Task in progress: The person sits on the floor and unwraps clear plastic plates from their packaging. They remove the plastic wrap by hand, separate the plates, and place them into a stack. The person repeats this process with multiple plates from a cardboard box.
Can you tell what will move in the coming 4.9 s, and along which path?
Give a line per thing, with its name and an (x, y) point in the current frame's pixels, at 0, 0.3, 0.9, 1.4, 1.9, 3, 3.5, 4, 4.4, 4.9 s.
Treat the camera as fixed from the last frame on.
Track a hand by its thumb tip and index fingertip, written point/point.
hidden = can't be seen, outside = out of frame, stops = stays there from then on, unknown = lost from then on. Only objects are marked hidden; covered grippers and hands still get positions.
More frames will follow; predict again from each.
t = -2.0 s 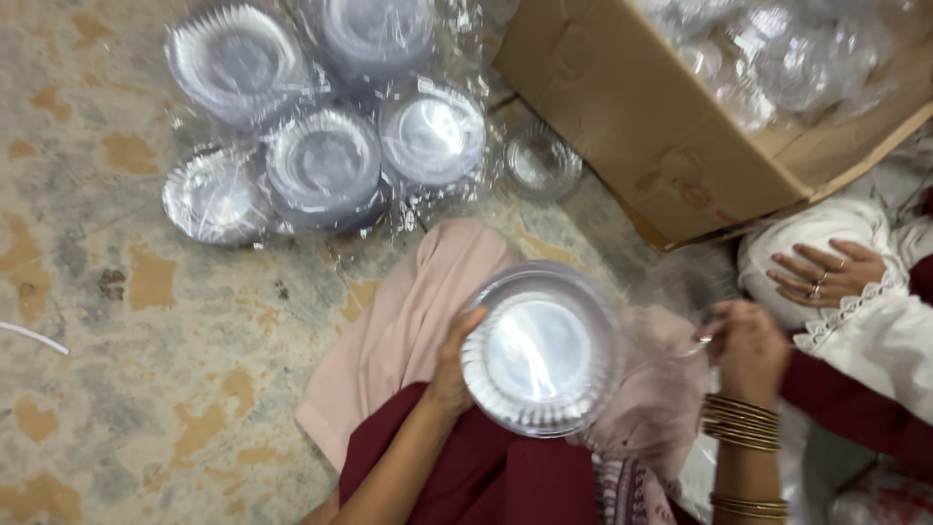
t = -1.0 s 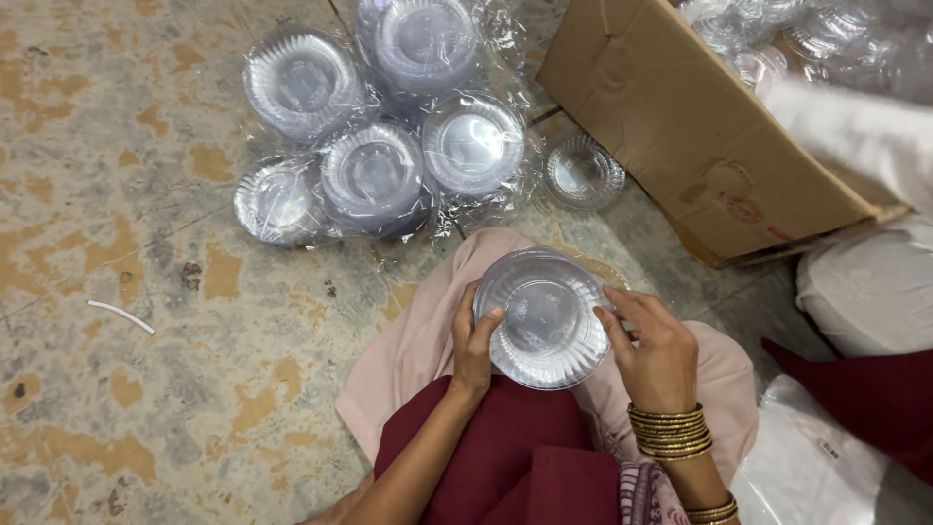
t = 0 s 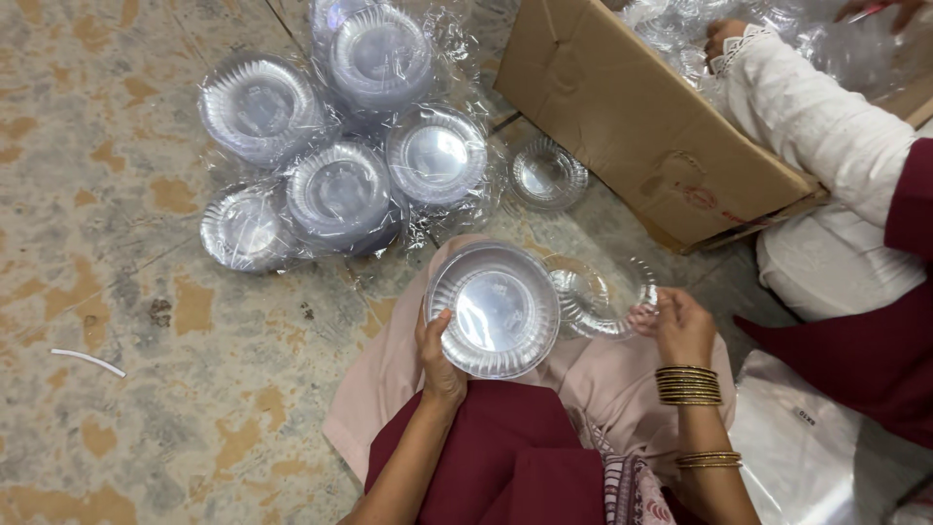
stack of clear plastic plates: (493, 311) (511, 318) (514, 317) (516, 318) (516, 317) (519, 317) (515, 313) (513, 311) (513, 310) (476, 294)
clear plastic plate: hidden hidden hidden hidden hidden hidden (544, 312) (627, 275) hidden hidden
left hand: (445, 311)/(449, 280) (465, 314)/(467, 286) (466, 306)/(470, 284) (463, 306)/(466, 282) (464, 302)/(468, 283) (466, 300)/(468, 286) (469, 300)/(468, 286) (459, 300)/(464, 287) (460, 299)/(463, 286) (424, 301)/(426, 286)
right hand: (659, 290)/(651, 289) (599, 299)/(594, 284) (607, 288)/(611, 278) (632, 296)/(635, 277) (575, 311)/(582, 289) (632, 306)/(631, 295) (600, 302)/(605, 289) (669, 301)/(663, 286) (584, 305)/(580, 289) (690, 250)/(698, 232)

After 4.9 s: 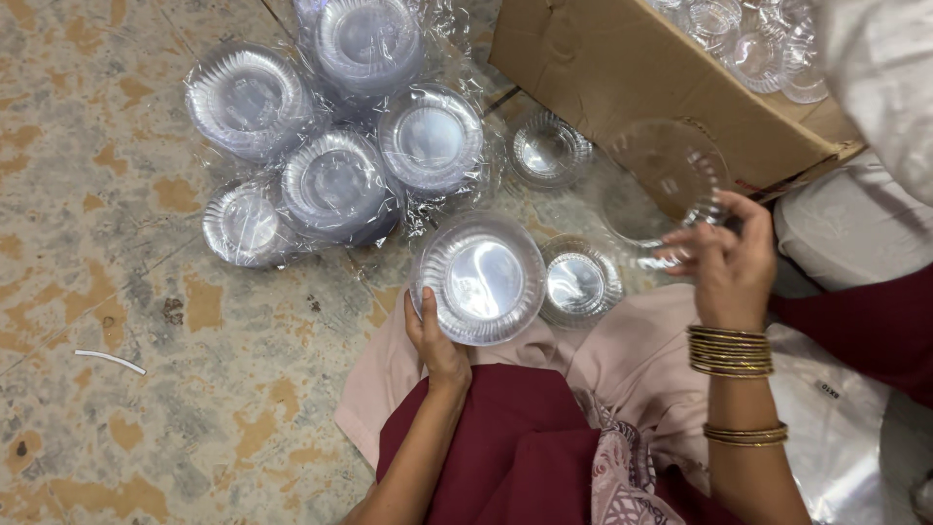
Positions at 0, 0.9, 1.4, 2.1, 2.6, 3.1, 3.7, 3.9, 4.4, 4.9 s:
stack of clear plastic plates: (480, 279) (519, 294) (514, 282) (501, 289) (518, 278) (525, 275) (525, 278) (523, 276) (506, 288) (501, 291)
clear plastic plate: hidden hidden (561, 249) (616, 264) hidden hidden hidden hidden hidden hidden
clear plastic plate: hidden hidden hidden hidden hidden hidden hidden hidden (576, 263) (617, 270)
left hand: (426, 289)/(429, 273) (466, 281)/(444, 269) (468, 269)/(472, 252) (458, 285)/(456, 270) (473, 268)/(468, 252) (481, 269)/(473, 250) (483, 269)/(473, 252) (476, 268)/(472, 251) (466, 279)/(460, 265) (459, 281)/(459, 270)
right hand: (701, 223)/(709, 203) (580, 283)/(583, 265) (617, 246)/(621, 238) (680, 263)/(669, 269) (632, 229)/(634, 215) (582, 258)/(586, 232) (580, 266)/(587, 238) (577, 263)/(595, 236) (651, 246)/(645, 249) (682, 260)/(683, 247)

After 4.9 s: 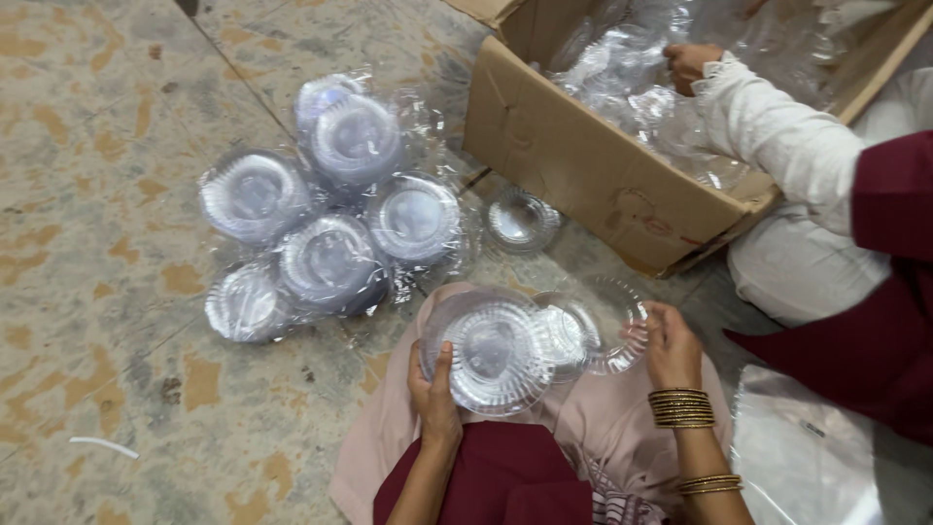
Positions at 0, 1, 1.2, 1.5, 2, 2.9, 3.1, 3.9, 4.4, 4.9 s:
clear plastic plate: hidden (534, 343) (603, 282) (637, 274) hidden hidden hidden hidden hidden hidden
clear plastic plate: hidden hidden hidden hidden hidden (618, 284) (566, 332) hidden hidden hidden
right hand: (649, 312)/(649, 300) (588, 319)/(594, 309) (649, 304)/(648, 291) (672, 307)/(668, 303) (569, 345)/(567, 332) (662, 314)/(659, 303) (624, 326)/(623, 311) (534, 353)/(545, 328) (544, 349)/(551, 324) (556, 327)/(565, 315)

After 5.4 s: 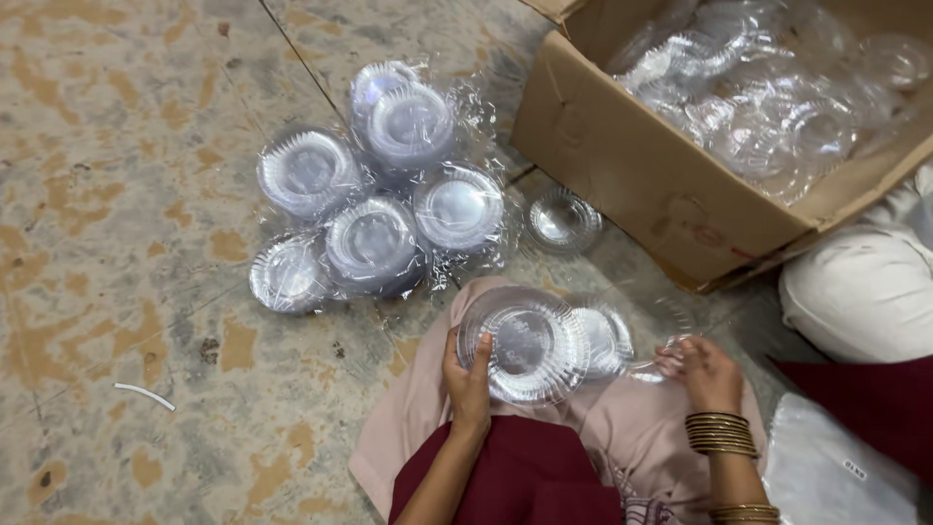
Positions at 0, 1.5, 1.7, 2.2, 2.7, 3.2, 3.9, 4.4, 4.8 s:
clear plastic plate: hidden hidden hidden (611, 308) (620, 332) hidden hidden hidden hidden
clear plastic plate: hidden hidden hidden hidden hidden hidden (599, 310) (650, 288) hidden
left hand: (487, 336)/(481, 322) (484, 337)/(482, 325) (490, 338)/(483, 325) (473, 335)/(477, 323) (465, 336)/(479, 323) (472, 338)/(484, 324) (466, 335)/(479, 322) (453, 337)/(479, 326) (461, 338)/(481, 324)
right hand: (684, 338)/(675, 334) (654, 338)/(644, 333) (634, 329)/(639, 315) (631, 327)/(641, 318) (667, 338)/(675, 332) (577, 348)/(586, 331) (635, 327)/(649, 304) (693, 321)/(690, 310) (616, 343)/(610, 325)

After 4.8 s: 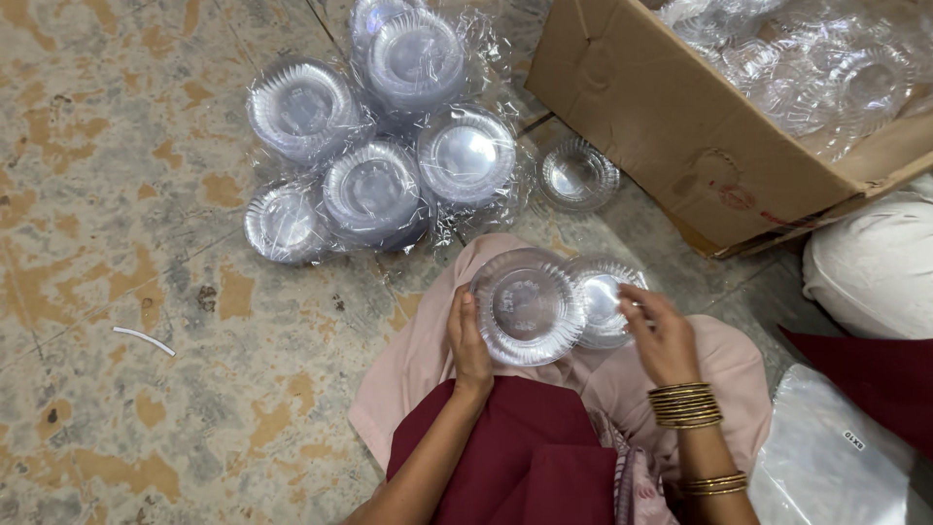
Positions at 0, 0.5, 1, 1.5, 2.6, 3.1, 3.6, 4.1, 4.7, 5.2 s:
clear plastic plate: hidden hidden (658, 241) (606, 299) hidden hidden hidden hidden hidden hidden
clear plastic plate: hidden hidden hidden hidden (675, 251) (604, 297) hidden hidden hidden hidden
clear plastic plate: hidden hidden hidden hidden hidden hidden (572, 297) (653, 271) (607, 294) hidden
right hand: (626, 306)/(621, 287) (586, 311)/(596, 294) (691, 286)/(685, 274) (639, 308)/(650, 286) (706, 296)/(706, 285) (608, 311)/(608, 290) (623, 296)/(629, 281) (699, 297)/(691, 292) (580, 314)/(589, 296) (653, 300)/(658, 289)

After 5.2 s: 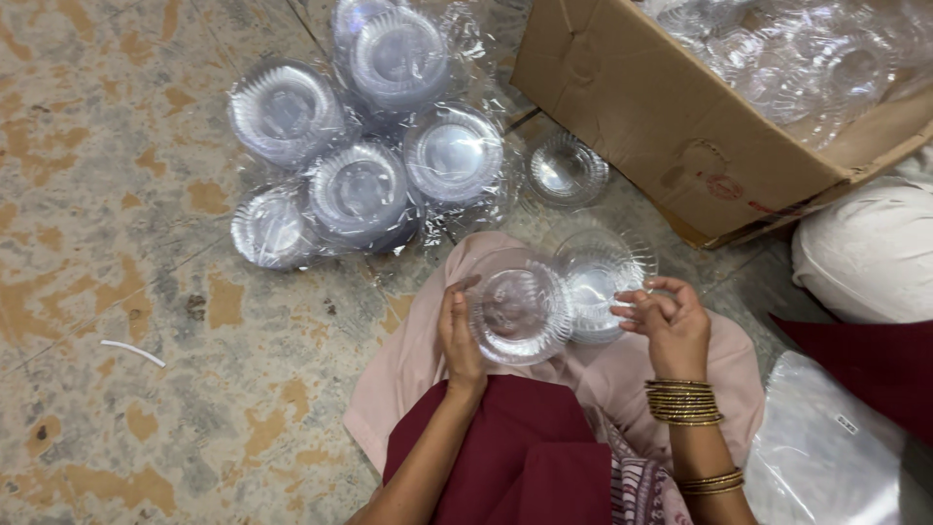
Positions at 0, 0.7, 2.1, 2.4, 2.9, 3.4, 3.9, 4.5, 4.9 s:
stack of clear plastic plates: (518, 308) (522, 311) (528, 317) (519, 312) (518, 310) (528, 321) (491, 296) (498, 308) (558, 338)
clear plastic plate: hidden hidden hidden (567, 287) (632, 270) (597, 293) hidden hidden hidden
clear plastic plate: hidden hidden hidden hidden hidden (542, 319) (621, 287) (649, 270) (594, 293)
left hand: (455, 293)/(478, 280) (464, 294)/(485, 281) (473, 294)/(488, 280) (466, 291)/(482, 276) (451, 293)/(484, 277) (475, 292)/(492, 277) (427, 303)/(454, 278) (460, 293)/(475, 279) (503, 294)/(533, 298)
right hand: (645, 293)/(650, 282) (597, 308)/(594, 293) (575, 313)/(584, 293) (613, 297)/(621, 288) (676, 299)/(672, 282) (581, 312)/(580, 312) (677, 296)/(671, 281) (695, 299)/(698, 288) (603, 323)/(596, 308)

